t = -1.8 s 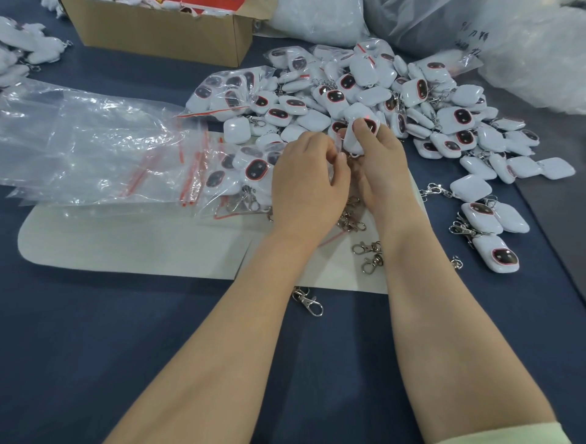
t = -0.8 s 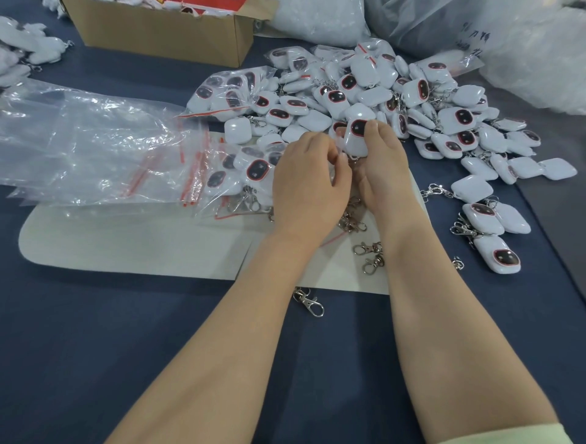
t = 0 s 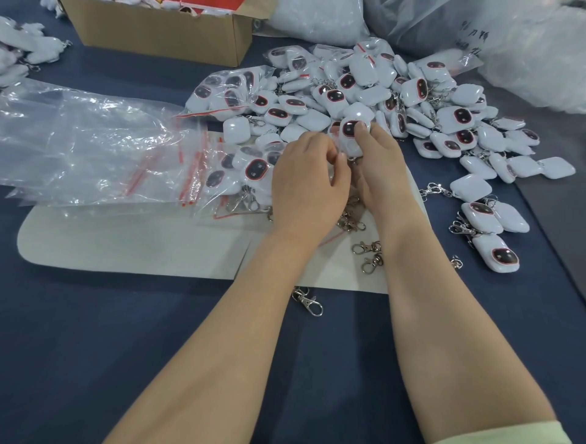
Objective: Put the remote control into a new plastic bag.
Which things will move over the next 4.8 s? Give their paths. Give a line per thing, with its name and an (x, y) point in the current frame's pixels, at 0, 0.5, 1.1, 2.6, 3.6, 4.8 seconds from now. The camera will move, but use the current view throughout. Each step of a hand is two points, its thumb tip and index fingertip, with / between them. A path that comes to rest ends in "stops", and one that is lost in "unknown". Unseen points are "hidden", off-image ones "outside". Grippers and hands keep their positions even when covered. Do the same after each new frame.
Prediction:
clear zip bag of white remotes: (245, 175) (246, 175) (246, 174) (245, 174) (247, 171) (285, 166)
left hand: (338, 152)/(332, 158) (337, 153)/(332, 158) (338, 152)/(333, 159) (339, 152)/(334, 159) (246, 144)/(247, 134) (248, 119)/(256, 104)
right hand: (354, 128)/(338, 132) (346, 128)/(343, 137) (353, 131)/(346, 142) (337, 151)/(332, 134) outside (321, 141)/(322, 149)

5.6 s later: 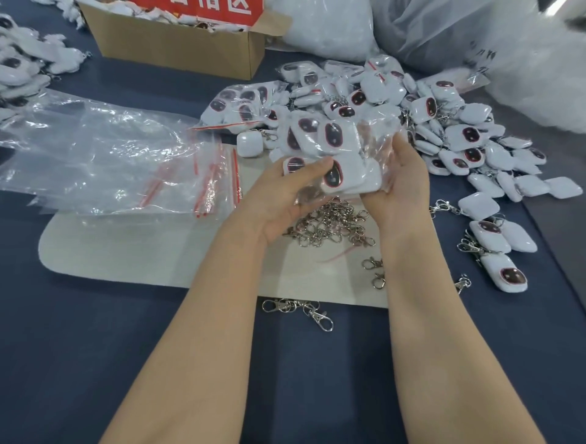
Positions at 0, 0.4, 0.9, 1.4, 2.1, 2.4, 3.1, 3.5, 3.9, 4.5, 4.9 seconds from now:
clear zip bag of white remotes: (334, 156) (317, 148) (330, 153) (330, 153) (328, 153) (330, 152) (332, 149) (327, 140) (326, 137) (326, 144) (326, 147)
left hand: (330, 164)/(325, 159) (310, 149)/(312, 144) (296, 141)/(311, 148) (320, 173)/(321, 154) (315, 152)/(314, 152) (321, 173)/(325, 168) (344, 169)/(335, 159) (334, 162)/(328, 140) (327, 157)/(326, 141) (323, 152)/(324, 147) (327, 155)/(325, 149)
right hand: (384, 133)/(366, 123) (358, 125)/(337, 124) (351, 138)/(345, 137) (354, 140)/(346, 143) (349, 140)/(339, 137) (356, 138)/(343, 135) (355, 140)/(343, 134) (360, 132)/(345, 132) (344, 144)/(342, 136) (344, 139)/(338, 134) (351, 137)/(339, 138)

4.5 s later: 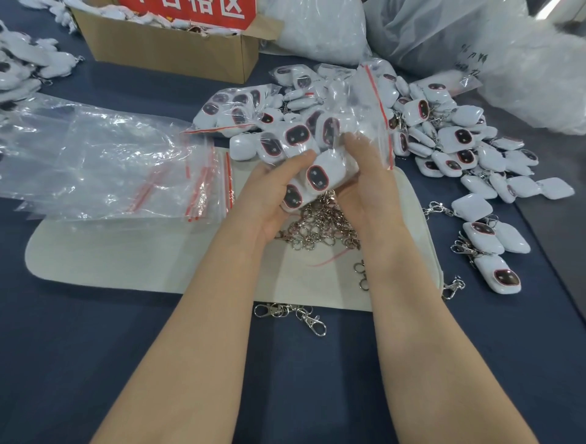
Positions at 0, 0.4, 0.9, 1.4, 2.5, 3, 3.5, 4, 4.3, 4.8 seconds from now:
clear zip bag of white remotes: (319, 146) (318, 150) (300, 151) (242, 173) (254, 182) stops
white key fob remote with black and red face: hidden hidden hidden (344, 150) (348, 161) (356, 147) (360, 143) (349, 148) stops
left hand: (315, 155)/(317, 149) (319, 157)/(318, 151) (284, 130)/(257, 131) (302, 145)/(287, 150) (319, 182)/(317, 164) (321, 183)/(318, 172) (322, 182)/(319, 169) (324, 182)/(319, 166) (322, 184)/(319, 171) (323, 183)/(319, 171)
right hand: (336, 142)/(331, 137) (343, 140)/(332, 141) (353, 126)/(313, 133) (324, 122)/(288, 172) (345, 167)/(346, 143) (347, 142)/(362, 137) (356, 136)/(359, 137) (339, 143)/(338, 145) (346, 140)/(340, 140) (346, 146)/(336, 139)

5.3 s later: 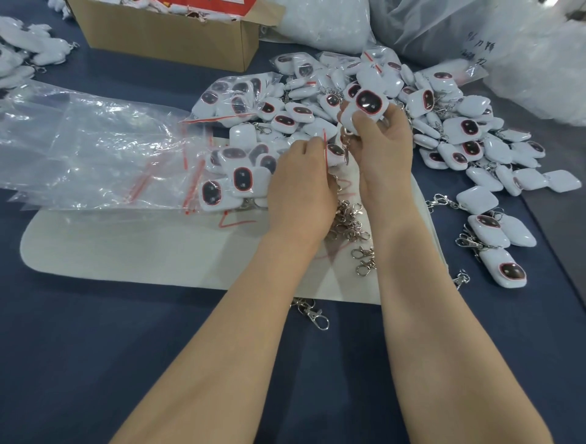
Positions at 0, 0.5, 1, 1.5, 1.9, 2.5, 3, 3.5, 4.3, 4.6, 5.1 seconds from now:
white key fob remote with black and red face: (364, 108) (322, 132) hidden hidden hidden hidden hidden hidden hidden hidden hidden
white key fob remote with black and red face: (336, 153) (339, 157) (342, 160) (345, 162) (358, 146) (355, 136) (360, 140) (347, 141) (361, 127) (333, 135) hidden
left hand: (319, 169)/(316, 141) (298, 142)/(293, 125) (307, 136)/(305, 119) (326, 155)/(321, 143) (328, 152)/(320, 142) (327, 152)/(320, 143) (329, 153)/(320, 145) (327, 156)/(319, 143) (328, 153)/(321, 141) (318, 147)/(314, 132) (320, 136)/(321, 121)
right hand: (353, 117)/(360, 106) (318, 139)/(340, 120) (346, 135)/(335, 126) (330, 166)/(347, 145) (350, 121)/(355, 129) (358, 126)/(353, 133) (350, 134)/(345, 136) (350, 132)/(331, 135) (358, 126)/(363, 118) (337, 127)/(352, 128) (315, 157)/(312, 163)

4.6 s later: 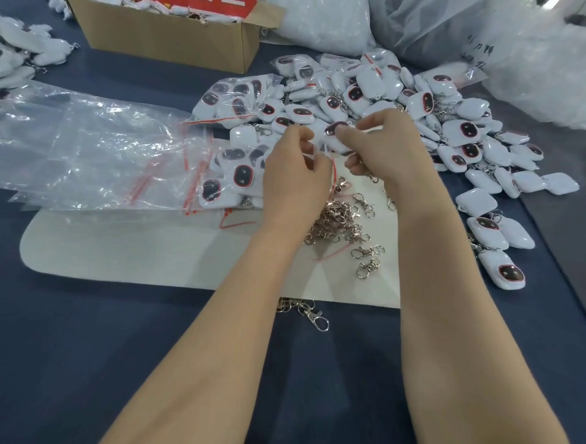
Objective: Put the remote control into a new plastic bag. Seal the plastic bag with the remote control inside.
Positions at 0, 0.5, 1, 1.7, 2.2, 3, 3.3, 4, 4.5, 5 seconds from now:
clear zip bag of white remotes: (250, 170) (250, 169) (254, 169) (342, 144) (330, 213) (327, 210) (327, 211) (329, 214) (322, 210) (321, 207)
left hand: (319, 149)/(314, 134) (321, 138)/(322, 123) (321, 131)/(321, 120) (348, 102)/(321, 132) (326, 141)/(325, 162) (291, 135)/(300, 141) (287, 139)/(297, 146) (295, 144)/(299, 148) (300, 146)/(302, 151) (302, 145)/(303, 151)
right hand: (337, 129)/(352, 130) (315, 159)/(313, 164) (314, 107)/(305, 153) (374, 53)/(352, 65) (330, 131)/(327, 136) (344, 119)/(347, 147) (339, 134)/(339, 155) (338, 144)/(331, 158) (326, 139)/(319, 156) (320, 137)/(314, 155)

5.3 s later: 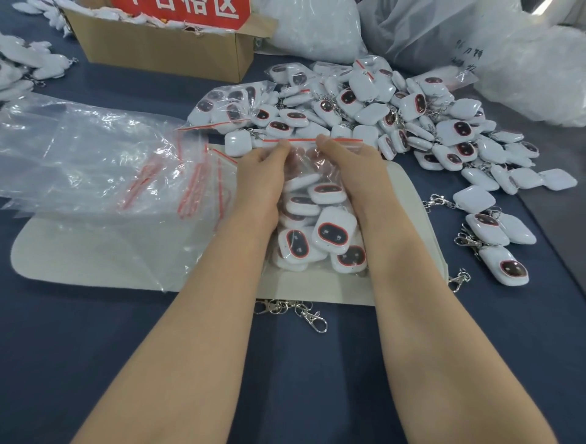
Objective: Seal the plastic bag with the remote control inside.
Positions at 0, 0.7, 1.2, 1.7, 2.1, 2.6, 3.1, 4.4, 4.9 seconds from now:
left hand: (289, 144)/(297, 153) (301, 149)/(300, 154) (297, 150)/(298, 155) (290, 154)/(295, 153) (298, 148)/(297, 155) (296, 149)/(295, 153) (290, 150)/(293, 154) (275, 149)/(285, 153) (285, 143)/(288, 153)
right hand: (313, 141)/(308, 157) (313, 142)/(310, 156) (315, 148)/(309, 159) (317, 139)/(314, 156) (318, 143)/(312, 156) (321, 145)/(316, 156) (332, 137)/(320, 151) (319, 146)/(318, 154) (315, 148)/(309, 155)

